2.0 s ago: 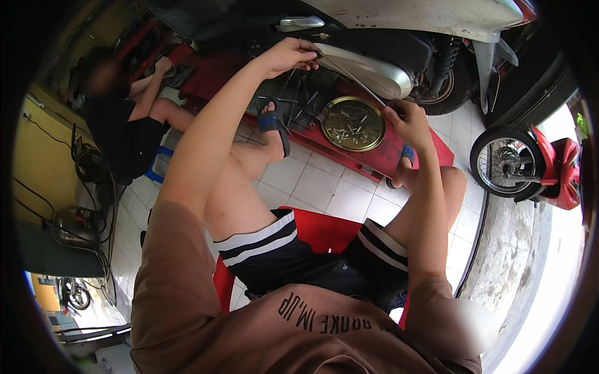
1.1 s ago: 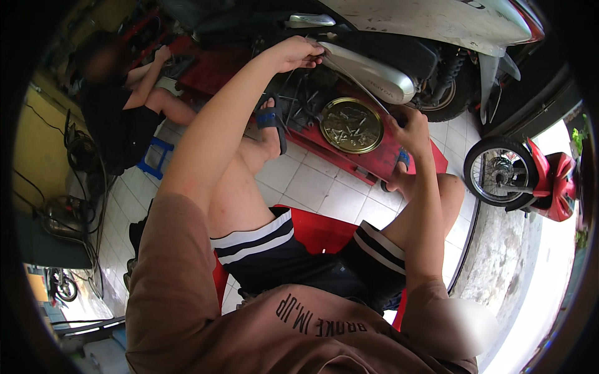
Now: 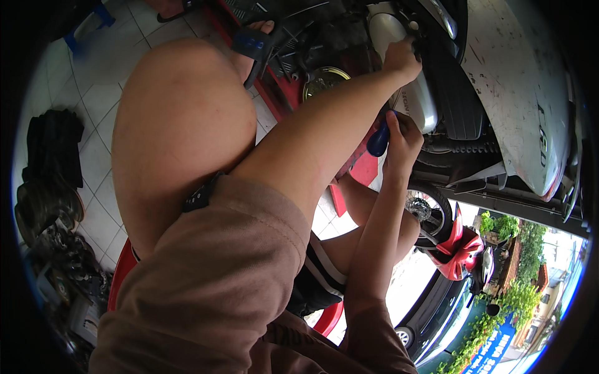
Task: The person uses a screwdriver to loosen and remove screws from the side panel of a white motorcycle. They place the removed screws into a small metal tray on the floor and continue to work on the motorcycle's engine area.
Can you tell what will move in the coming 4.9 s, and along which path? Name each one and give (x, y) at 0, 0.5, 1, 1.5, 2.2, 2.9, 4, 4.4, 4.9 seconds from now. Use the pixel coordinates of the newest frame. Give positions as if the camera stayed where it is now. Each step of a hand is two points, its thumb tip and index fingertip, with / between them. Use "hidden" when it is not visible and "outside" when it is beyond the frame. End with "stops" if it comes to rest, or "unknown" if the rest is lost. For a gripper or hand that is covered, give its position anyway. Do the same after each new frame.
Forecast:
blue-handled screwdriver: (384, 131) (380, 117) (376, 117) (379, 105) (382, 38) (403, 58) (396, 62) (396, 64) (401, 59)
left hand: (419, 55)/(414, 40) (421, 61)/(420, 46) (421, 60)/(420, 45) (421, 55)/(420, 43) (390, 29)/(353, 30) (371, 71)/(390, 55) (387, 73)/(349, 75) (386, 83)/(364, 60) (396, 81)/(362, 52)
right hand: (389, 113)/(389, 115) (378, 112)/(379, 113) (378, 106)/(376, 105) (386, 106)/(375, 99) (393, 40)/(375, 31) (389, 51)/(374, 46) (399, 63)/(385, 47) (396, 60)/(384, 54) (404, 58)/(391, 56)

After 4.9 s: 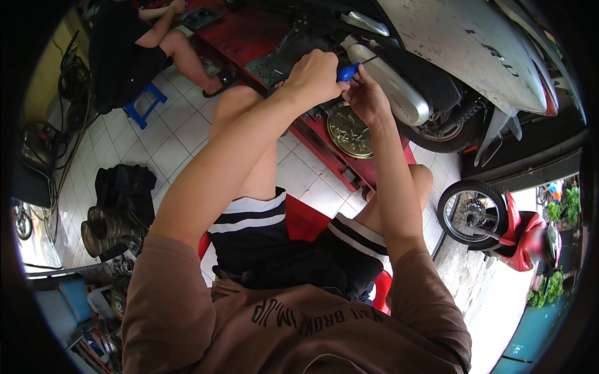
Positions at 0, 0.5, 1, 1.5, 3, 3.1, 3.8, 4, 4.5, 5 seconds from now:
left hand: (351, 81)/(327, 75) (349, 75)/(328, 79) (347, 75)/(325, 82) (349, 74)/(323, 81) (340, 76)/(328, 84) (344, 75)/(331, 88) (339, 77)/(326, 71) (329, 79)/(332, 69) (334, 74)/(321, 69) (341, 77)/(329, 85)

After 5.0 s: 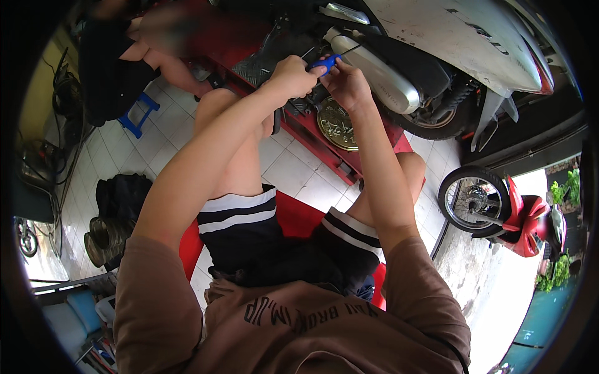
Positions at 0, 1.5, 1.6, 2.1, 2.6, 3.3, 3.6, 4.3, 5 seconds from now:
blue-handled screwdriver: (333, 59) (342, 54) (342, 50) (341, 56) (337, 58) (338, 56) (338, 55) (335, 56) (336, 61)
left hand: (324, 70)/(313, 80) (329, 64)/(319, 65) (328, 63)/(317, 55) (334, 65)/(325, 67) (328, 49)/(335, 63) (323, 74)/(327, 57) (329, 47)/(332, 72) (315, 73)/(317, 64) (316, 57)/(331, 84)
right hand: (338, 58)/(330, 58) (355, 56)/(340, 52) (356, 55)/(341, 51) (347, 54)/(334, 49) (346, 54)/(333, 53) (343, 51)/(331, 51) (346, 48)/(334, 49) (338, 55)/(333, 59) (341, 58)/(334, 64)

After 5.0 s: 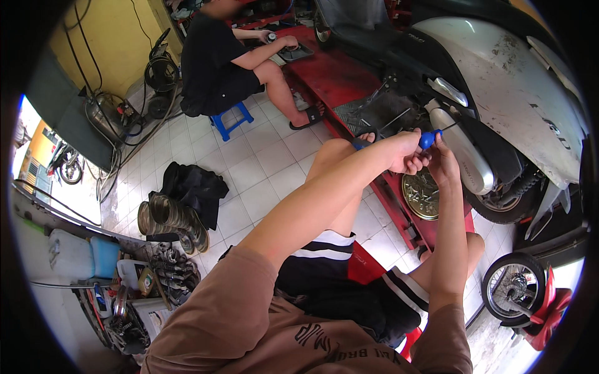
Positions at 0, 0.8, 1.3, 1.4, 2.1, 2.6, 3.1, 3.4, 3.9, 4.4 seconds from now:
blue-handled screwdriver: (435, 136) (434, 133) (436, 137) (436, 139) (439, 135) (434, 143) (437, 144) (430, 167) (461, 201) (465, 208)
left hand: (420, 128)/(428, 157) (424, 146)/(412, 139) (425, 150)/(425, 139) (426, 151)/(423, 140) (436, 135)/(433, 153) (428, 157)/(419, 156) (428, 160)/(420, 156) (424, 197)/(416, 186) (359, 135)/(367, 124) (414, 155)/(410, 146)
right hand: (439, 133)/(431, 137) (432, 139)/(427, 137) (436, 131)/(430, 137) (438, 132)/(434, 138) (441, 129)/(437, 134) (439, 136)/(432, 140) (439, 140)/(434, 145) (429, 163)/(424, 166) (467, 210)/(472, 212) (473, 216)/(476, 220)

